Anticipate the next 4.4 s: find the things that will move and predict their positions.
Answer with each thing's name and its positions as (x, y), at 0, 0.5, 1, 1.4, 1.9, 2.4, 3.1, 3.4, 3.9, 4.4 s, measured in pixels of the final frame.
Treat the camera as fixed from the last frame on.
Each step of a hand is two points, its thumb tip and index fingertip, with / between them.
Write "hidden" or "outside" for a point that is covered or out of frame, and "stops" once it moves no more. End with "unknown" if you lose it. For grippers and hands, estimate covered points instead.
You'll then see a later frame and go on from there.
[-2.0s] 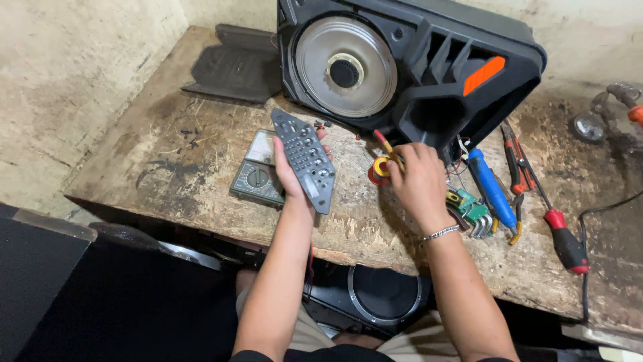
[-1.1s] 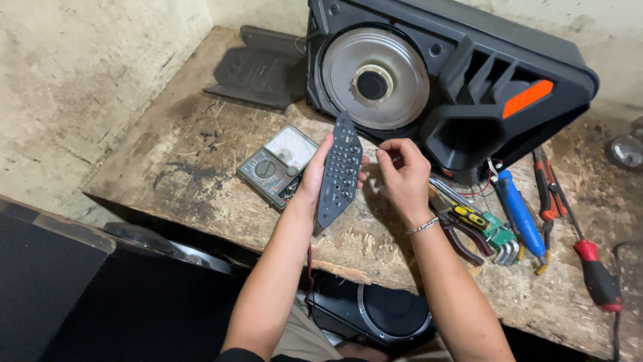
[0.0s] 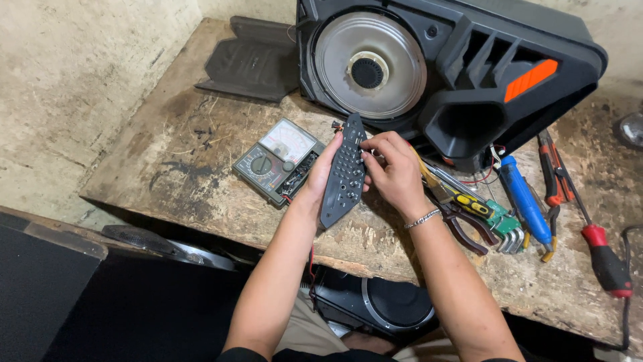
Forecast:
dark gray control panel with knobs: (345, 171) (349, 171) (335, 160) (337, 164) (342, 162) (346, 172) (346, 173) (353, 173) (345, 170) (347, 171)
long-nose pliers with dark red handles: (455, 215) (455, 215) (455, 215) (452, 214) (476, 229) (417, 174) (405, 163) (405, 183) (404, 158) (403, 160)
left hand: (343, 134)/(368, 152) (346, 137)/(369, 153) (318, 127)/(354, 133) (323, 128)/(354, 141) (331, 131)/(359, 144) (343, 135)/(368, 155) (347, 137)/(370, 159) (360, 147)/(366, 156) (339, 131)/(366, 152) (345, 135)/(366, 155)
right hand: (364, 153)/(361, 144) (369, 155)/(371, 149) (556, 162)/(556, 155) (446, 239)/(466, 226) (502, 228)/(481, 228) (426, 192)/(445, 185) (429, 175)/(432, 172) (401, 193)/(409, 214) (428, 171)/(430, 163) (425, 177)/(428, 169)

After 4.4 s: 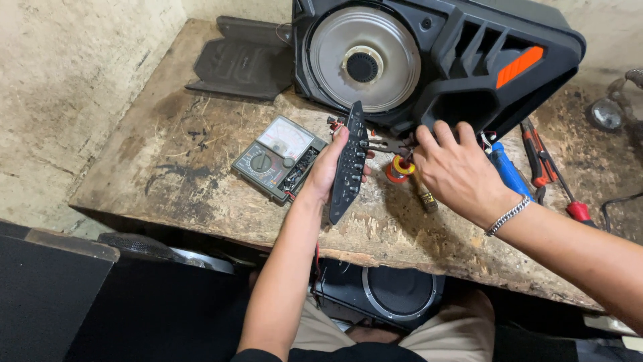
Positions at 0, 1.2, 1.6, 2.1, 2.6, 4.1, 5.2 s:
long-nose pliers with dark red handles: (406, 148) (407, 146) (413, 168) (410, 146) (407, 153) (406, 152) (413, 140)
right hand: (427, 163)/(429, 156) (429, 159)/(431, 153) (408, 181)/(411, 195) (434, 157)/(433, 150) (426, 173)/(429, 164) (436, 159)/(427, 143) (436, 173)/(438, 157)

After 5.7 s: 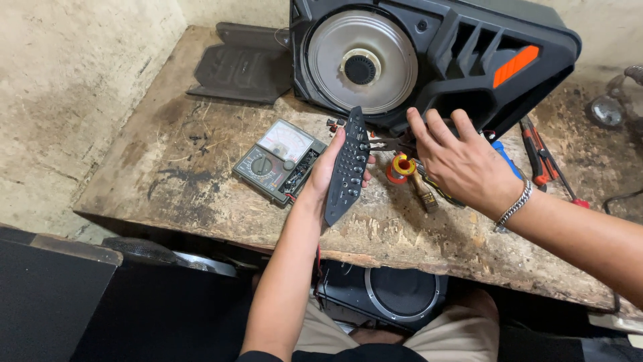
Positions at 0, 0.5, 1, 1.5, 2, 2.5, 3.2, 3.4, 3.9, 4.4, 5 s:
dark gray control panel with knobs: (348, 167) (347, 164) (350, 168) (353, 164) (358, 163) (354, 169) (303, 152) (317, 150) stops
long-nose pliers with dark red handles: (404, 145) (412, 166) (425, 169) (438, 171) stops
small metal nut: hidden hidden hidden hidden hidden hidden hidden hidden (351, 137) (334, 156) (340, 159)
left hand: (344, 128)/(371, 149) (339, 128)/(365, 148) (346, 128)/(374, 151) (354, 134)/(357, 146) (360, 131)/(366, 140) (347, 137)/(351, 148) (272, 128)/(311, 120) (289, 123)/(327, 121) (295, 120)/(332, 124) (291, 121)/(328, 123) (298, 121)/(335, 124)
right hand: (436, 154)/(427, 136) (417, 188)/(429, 190) (412, 161)/(414, 147) (365, 142)/(369, 140) (380, 131)/(376, 139) (377, 146)/(372, 143) (356, 151)/(351, 146) (357, 149)/(356, 149) (353, 139)/(354, 138) (338, 158)/(335, 156) (343, 161)/(341, 158)

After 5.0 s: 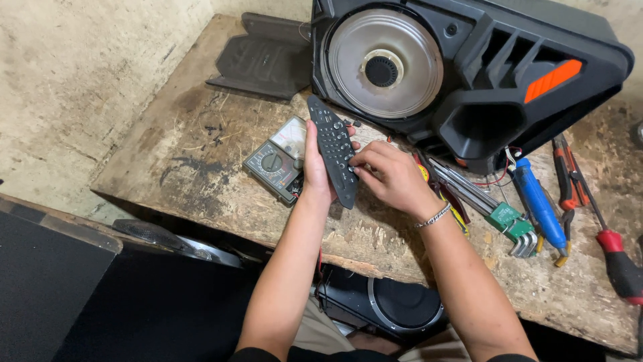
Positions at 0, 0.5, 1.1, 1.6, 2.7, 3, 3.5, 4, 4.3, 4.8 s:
dark gray control panel with knobs: (334, 152) (341, 151) (312, 149) (330, 151) (337, 152) (340, 153) (342, 153) (308, 149) (322, 150) (341, 156)
left hand: (312, 123)/(351, 128) (320, 123)/(352, 130) (281, 127)/(319, 120) (303, 126)/(346, 128) (319, 125)/(344, 129) (326, 127)/(341, 131) (330, 130)/(340, 130) (275, 128)/(311, 119) (293, 127)/(330, 124) (322, 123)/(349, 130)
right hand: (354, 169)/(352, 166) (357, 173)/(367, 170) (363, 154)/(355, 146) (361, 158)/(367, 155) (355, 164)/(354, 157) (357, 164)/(357, 159) (354, 164)/(358, 161) (365, 158)/(362, 155) (362, 172)/(357, 173) (371, 147)/(371, 140)

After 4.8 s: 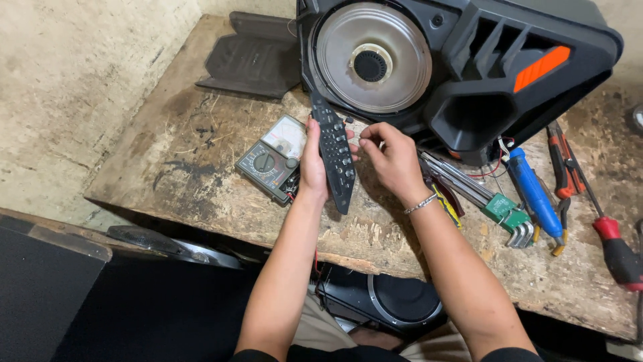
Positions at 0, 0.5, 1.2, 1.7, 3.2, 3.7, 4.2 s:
dark gray control panel with knobs: (334, 153) (338, 154) (341, 154) (343, 155) (341, 156) (342, 157) (349, 157)
small metal nut: (360, 139) (348, 150) (348, 152) hidden hidden hidden hidden
left hand: (313, 121)/(341, 127) (319, 121)/(345, 128) (332, 123)/(339, 132) (334, 125)/(340, 127) (328, 119)/(349, 128) (328, 123)/(339, 131) (352, 131)/(350, 129)
right hand: (363, 142)/(363, 135) (352, 150)/(348, 147) (351, 154)/(353, 151) (351, 146)/(358, 155) (358, 140)/(356, 140) (352, 147)/(355, 141) (357, 140)/(363, 148)

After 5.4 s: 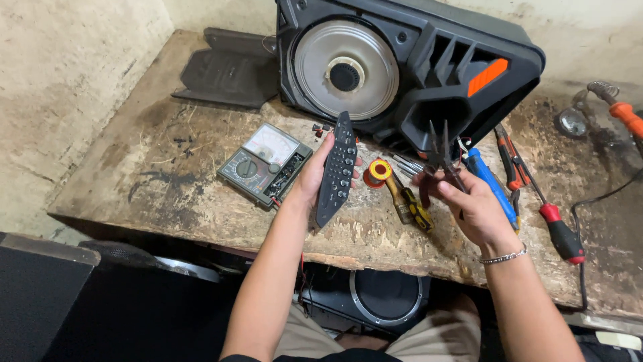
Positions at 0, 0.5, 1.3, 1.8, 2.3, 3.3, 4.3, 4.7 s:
long-nose pliers with dark red handles: (443, 169) (396, 170) (391, 173) (387, 165) (388, 176) (383, 185) (382, 185) (385, 171)
left hand: (331, 133)/(356, 152) (339, 137)/(356, 156) (327, 136)/(333, 145) (329, 131)/(337, 143) (337, 135)/(342, 144) (339, 134)/(347, 146) (336, 135)/(338, 147) (329, 133)/(332, 148)
right hand: (431, 180)/(431, 177) (416, 185)/(417, 179) (389, 190)/(401, 193) (409, 181)/(411, 173) (387, 184)/(395, 202) (383, 202)/(402, 211) (384, 202)/(400, 208) (405, 185)/(406, 178)

